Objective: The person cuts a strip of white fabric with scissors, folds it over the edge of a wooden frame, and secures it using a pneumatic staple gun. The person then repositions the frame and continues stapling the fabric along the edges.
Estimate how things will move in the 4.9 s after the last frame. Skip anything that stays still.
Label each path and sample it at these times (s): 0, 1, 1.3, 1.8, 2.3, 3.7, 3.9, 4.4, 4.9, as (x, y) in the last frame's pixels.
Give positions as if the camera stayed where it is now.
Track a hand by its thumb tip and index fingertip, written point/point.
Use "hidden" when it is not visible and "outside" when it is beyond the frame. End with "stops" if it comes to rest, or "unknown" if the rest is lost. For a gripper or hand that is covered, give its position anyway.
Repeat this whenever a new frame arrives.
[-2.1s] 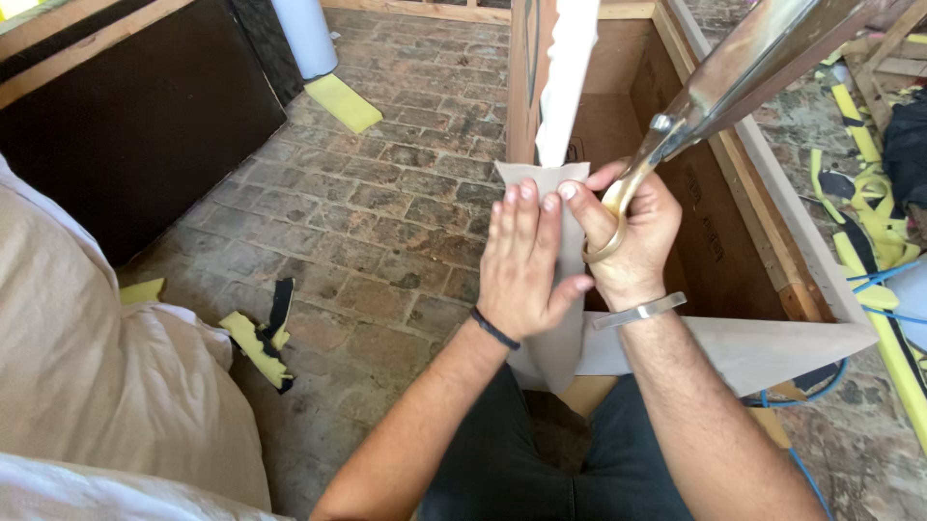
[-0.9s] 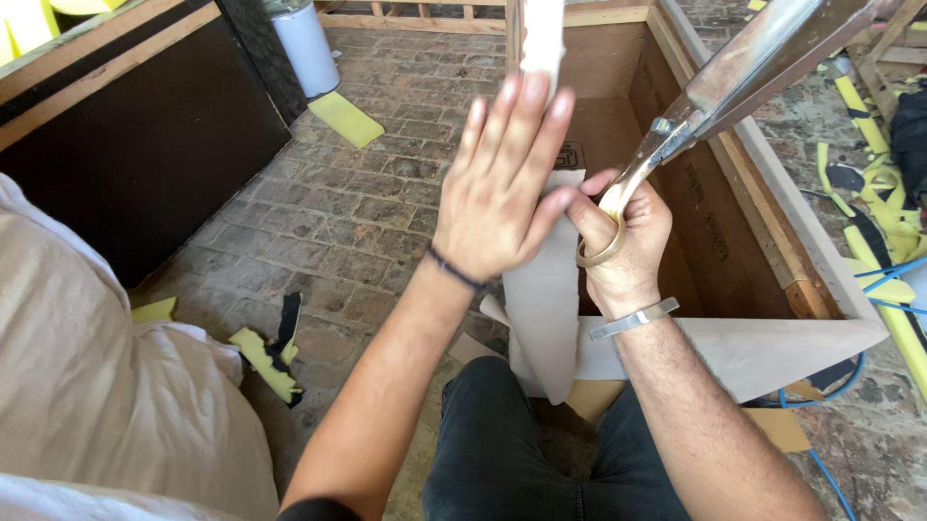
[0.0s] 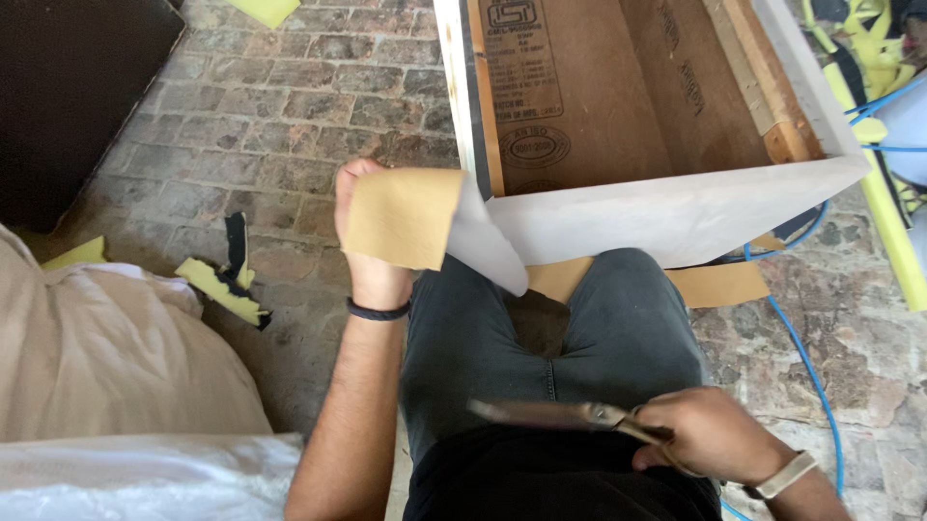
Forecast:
large brass-handled scissors: (597, 415) (538, 358) (505, 348) (486, 345) (465, 330) (552, 440) stops
white fabric strip with tan backing: (435, 224) (311, 306) (277, 322) (239, 343) (224, 376) (447, 229) (462, 267) (458, 233) (470, 138)
left hand: (373, 173)/(383, 170) (106, 269)/(125, 277) (50, 297)/(67, 316) (6, 331)/(22, 359) outside (401, 149)/(424, 156) (329, 165)/(346, 171) (466, 244)/(405, 151) (418, 66)/(418, 68)
right hand: (636, 465)/(635, 430) (551, 381)/(548, 413) (522, 379)/(519, 408) (506, 374)/(512, 408) (479, 357)/(486, 387) (475, 314)/(481, 259) (562, 309)/(544, 295) (498, 174)/(444, 155) (490, 120)/(502, 65)

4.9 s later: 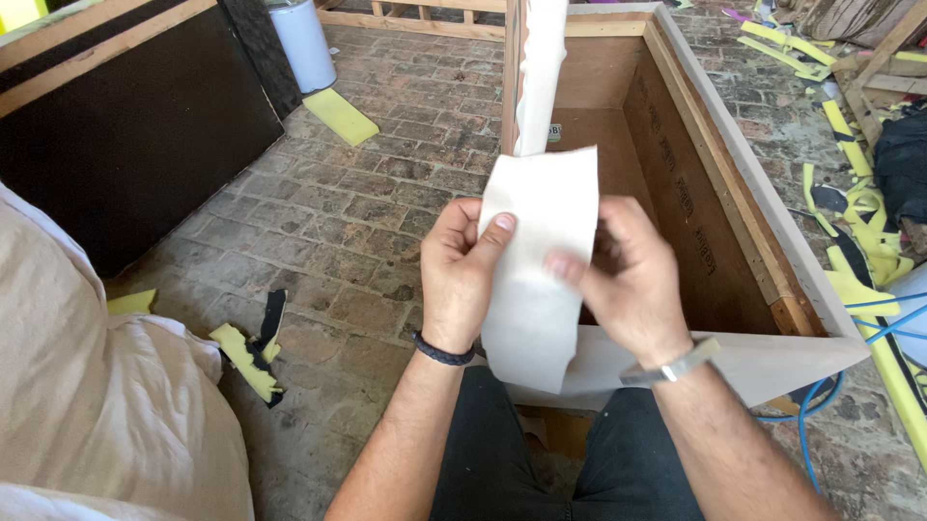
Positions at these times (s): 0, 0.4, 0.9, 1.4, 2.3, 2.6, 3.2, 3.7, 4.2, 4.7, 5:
white fabric strip with tan backing: (536, 268) (553, 281) (531, 271) (525, 289) (517, 293) (528, 280) (544, 297) (539, 288) (535, 278) (516, 282) (511, 285)
blue pneumatic staple gun: hidden hidden hidden hidden hidden hidden hidden outside (663, 495) (612, 256) (619, 243)
left hand: (504, 211)/(503, 210) (566, 274)/(545, 222) (510, 219)/(514, 204) (518, 217)/(513, 174) (513, 162)/(483, 153) (513, 178)/(505, 161) (532, 185)/(509, 177) unknown
right hand: (554, 258)/(570, 221) (557, 197)/(556, 188) (559, 213)/(596, 211) (551, 219)/(563, 164) (555, 171)/(553, 154) (555, 169)/(550, 158) (653, 312)/(652, 301) outside unknown

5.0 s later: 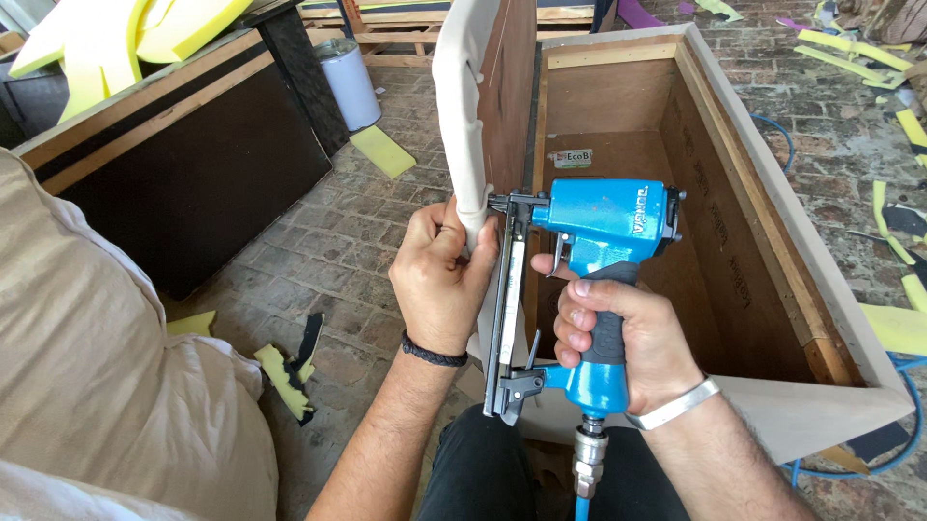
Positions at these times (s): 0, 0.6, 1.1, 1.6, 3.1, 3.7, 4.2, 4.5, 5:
white fabric strip with tan backing: (484, 311) (475, 274) (495, 283) (491, 277) (510, 247) (493, 280) (524, 313) (547, 324) (610, 211)
blue pneumatic staple gun: (594, 268) (635, 326) (607, 389) (574, 376) (586, 291) (590, 269) (696, 312) (686, 387) (592, 338)
left hand: (491, 226)/(469, 198) (494, 293)/(454, 257) (503, 341)/(490, 328) (502, 346)/(491, 335) (495, 256)/(446, 231) (455, 190)/(453, 184) (470, 189)/(483, 193) (561, 207)/(564, 209) (608, 180)/(585, 181)
right hand: (578, 288)/(540, 268) (619, 346)/(582, 320) (597, 400)/(571, 383) (563, 378)/(542, 369) (574, 297)/(542, 285) (582, 275)/(552, 264) (689, 365)/(667, 337) (679, 465)/(703, 365) (602, 425)/(631, 286)

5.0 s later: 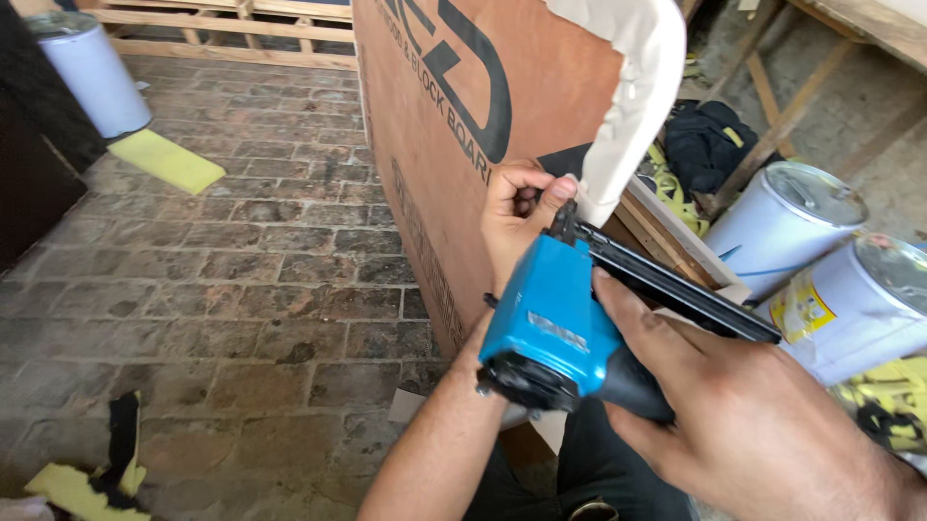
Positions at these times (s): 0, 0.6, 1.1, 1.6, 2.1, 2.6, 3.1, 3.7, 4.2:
white fabric strip with tan backing: (587, 210) (552, 386) (589, 293) (608, 293) (620, 269) (643, 243) stops
blue pneumatic staple gun: (594, 333) (598, 282) (569, 438) (524, 403) (539, 403) (552, 373) (572, 352) (589, 329) (596, 313)
left hand: (569, 182)/(546, 184) (579, 240)/(547, 216) (534, 369)/(528, 364) (530, 363)/(514, 359) (532, 361)/(522, 352) (577, 339)/(544, 303) (587, 343)/(531, 303) (600, 365)/(522, 301) (579, 351)/(538, 311)
right hand: (623, 413)/(622, 277) (611, 358)/(645, 257) (592, 503)/(588, 400) (535, 456)/(548, 385) (555, 452)/(569, 380) (566, 428)/(582, 359) (588, 412)/(611, 336) (610, 391)/(636, 311) (606, 371)/(640, 279)

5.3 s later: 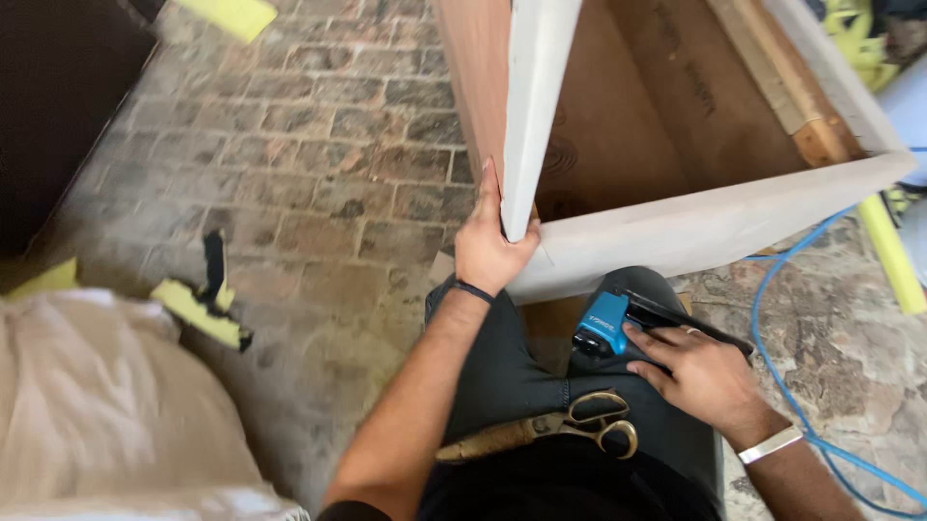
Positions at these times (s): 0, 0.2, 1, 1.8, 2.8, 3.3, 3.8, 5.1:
large brass-handled scissors: (543, 426) (543, 426) (543, 426) (577, 448) (605, 270) (598, 282) (589, 299) (584, 215)
white fabric strip with tan backing: (527, 130) (527, 130) (519, 196) (507, 199) (520, 189) (525, 177) (513, 147) (519, 157)
blue pneumatic staple gun: (630, 326) (644, 327) (690, 356) stops
small white fabric offcut: hidden hidden hidden hidden hidden (534, 317) (536, 334) (537, 345)
left hand: (533, 228)/(481, 165) (536, 257)/(472, 205) (517, 279)/(517, 280) (508, 280)/(504, 280) (518, 290)/(517, 289) (527, 294)/(522, 289) (528, 318)/(511, 304) (533, 272)/(540, 253)
right hand: (632, 369)/(624, 324) (642, 364)/(629, 324) (659, 412)/(649, 392) (639, 449)/(614, 424) (647, 314)/(658, 280) (627, 327)/(654, 303) (614, 351)/(635, 332) (549, 268)/(565, 259)

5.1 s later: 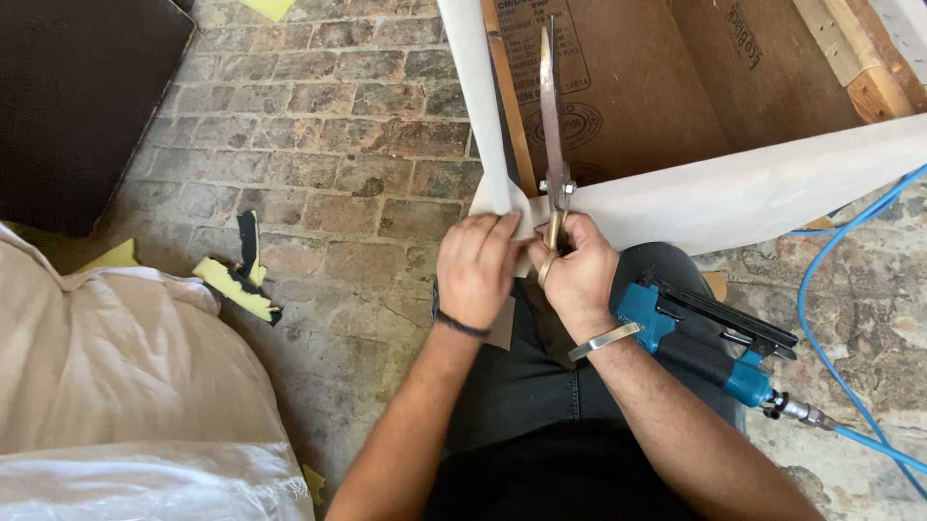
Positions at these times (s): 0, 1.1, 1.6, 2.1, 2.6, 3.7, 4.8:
large brass-handled scissors: (556, 181) (568, 348) (556, 326) (554, 326) (552, 328) (519, 300) (523, 453)
white fabric strip with tan backing: (485, 123) (487, 121) (496, 125) (496, 134) (495, 133) (485, 121) (425, 124)
left hand: (508, 244)/(510, 224) (502, 236)/(509, 219) (507, 238)/(510, 226) (506, 241)/(503, 239) (509, 244)/(501, 246) (501, 244)/(487, 246) (490, 232)/(469, 227)
right hand: (533, 239)/(551, 228) (565, 404)/(581, 418) (548, 375)/(560, 391) (548, 377)/(559, 396) (542, 381)/(556, 398) (498, 347)/(506, 372) (607, 490)/(577, 469)

